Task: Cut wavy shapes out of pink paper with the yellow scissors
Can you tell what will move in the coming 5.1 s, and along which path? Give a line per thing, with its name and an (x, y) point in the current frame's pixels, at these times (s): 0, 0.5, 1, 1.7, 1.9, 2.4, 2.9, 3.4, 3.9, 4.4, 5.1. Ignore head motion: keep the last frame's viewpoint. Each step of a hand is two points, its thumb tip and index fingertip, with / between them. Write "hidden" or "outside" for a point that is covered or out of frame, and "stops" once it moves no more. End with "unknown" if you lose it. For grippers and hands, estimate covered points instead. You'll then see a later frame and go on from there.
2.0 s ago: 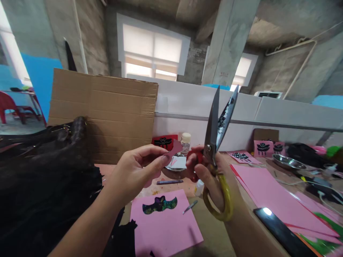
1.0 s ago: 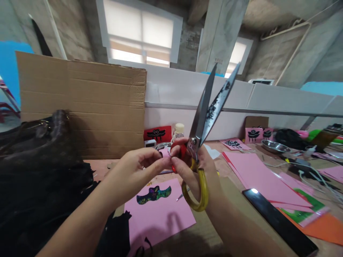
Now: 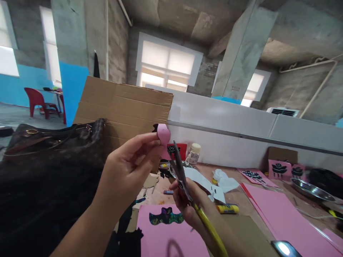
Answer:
yellow and red handled scissors: (184, 187) (189, 187) (190, 189) (190, 188) (190, 189) (190, 189) (191, 187) (190, 187) (191, 188) (190, 187) (193, 186)
wavy pink paper cutout with a dark glittery side: (164, 138) (178, 148) (177, 147) (179, 147) (179, 147) (179, 147) (177, 146) (178, 148) (178, 147) (177, 146) (176, 145)
left hand: (163, 148)/(164, 137) (176, 160)/(179, 148) (174, 159)/(177, 149) (172, 161)/(179, 151) (172, 162)/(179, 152) (174, 161)/(180, 149) (176, 162)/(178, 143) (176, 164)/(178, 145) (178, 163)/(179, 145) (177, 162)/(178, 142) (179, 161)/(176, 139)
right hand: (174, 211)/(170, 193) (172, 213)/(171, 187) (183, 213)/(173, 189) (183, 213)/(175, 189) (183, 211)/(176, 188) (180, 210)/(175, 190) (187, 210)/(174, 190) (184, 214)/(175, 189) (191, 212)/(176, 189) (191, 215)/(174, 189) (194, 210)/(175, 187)

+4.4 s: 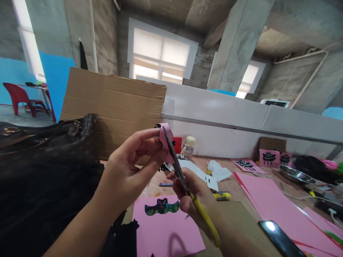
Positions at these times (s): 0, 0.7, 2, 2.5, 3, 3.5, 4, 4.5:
wavy pink paper cutout with a dark glittery side: (166, 138) (164, 137) (145, 137) (157, 140) (160, 142) (158, 138) (168, 142) (172, 144)
left hand: (166, 154)/(166, 133) (168, 152)/(164, 130) (164, 146)/(160, 142) (166, 152)/(161, 150) (166, 154)/(163, 151) (168, 151)/(164, 147) (173, 152)/(169, 150) (177, 154)/(174, 151)

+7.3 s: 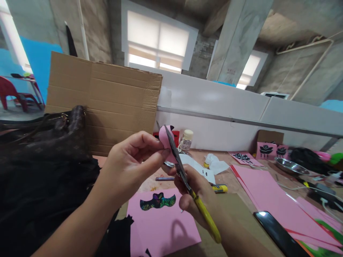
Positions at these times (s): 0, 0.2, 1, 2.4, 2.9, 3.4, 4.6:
wavy pink paper cutout with a dark glittery side: (166, 138) (165, 137) (165, 138) (147, 120) (139, 133) (154, 194) hidden
left hand: (170, 153)/(162, 153) (171, 153)/(161, 152) (171, 150)/(161, 153) (161, 150)/(164, 113) (158, 161)/(156, 118) (167, 151)/(159, 123) unknown

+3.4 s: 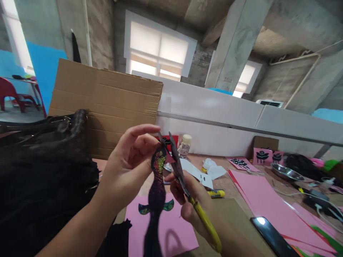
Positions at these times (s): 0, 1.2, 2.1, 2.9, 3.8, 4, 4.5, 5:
wavy pink paper cutout with a dark glittery side: (157, 191) hidden (154, 133) (161, 138) stops

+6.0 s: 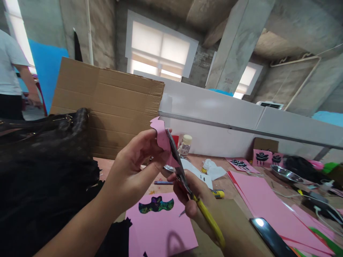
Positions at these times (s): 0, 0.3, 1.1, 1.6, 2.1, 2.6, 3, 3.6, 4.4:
wavy pink paper cutout with a dark glittery side: (162, 138) (163, 138) (162, 135) (161, 133) (161, 131) (153, 128) (156, 129) stops
left hand: (167, 153)/(167, 137) (167, 154)/(168, 138) (168, 154)/(170, 134) (167, 157)/(169, 129) (166, 157)/(168, 129) (168, 152)/(168, 129) (163, 157)/(167, 137) (167, 156)/(168, 135) (169, 155)/(170, 136)
right hand: (186, 208)/(167, 183) (182, 204)/(167, 183) (185, 209)/(167, 182) (185, 207)/(168, 182) (185, 205)/(168, 183) (189, 210)/(168, 182) (187, 209)/(169, 183) (175, 205)/(169, 182) (177, 214)/(169, 182)

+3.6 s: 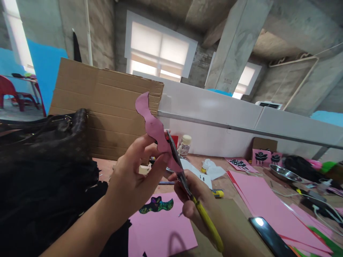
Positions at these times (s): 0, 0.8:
right hand: (175, 205)/(168, 182) (176, 214)/(168, 182)

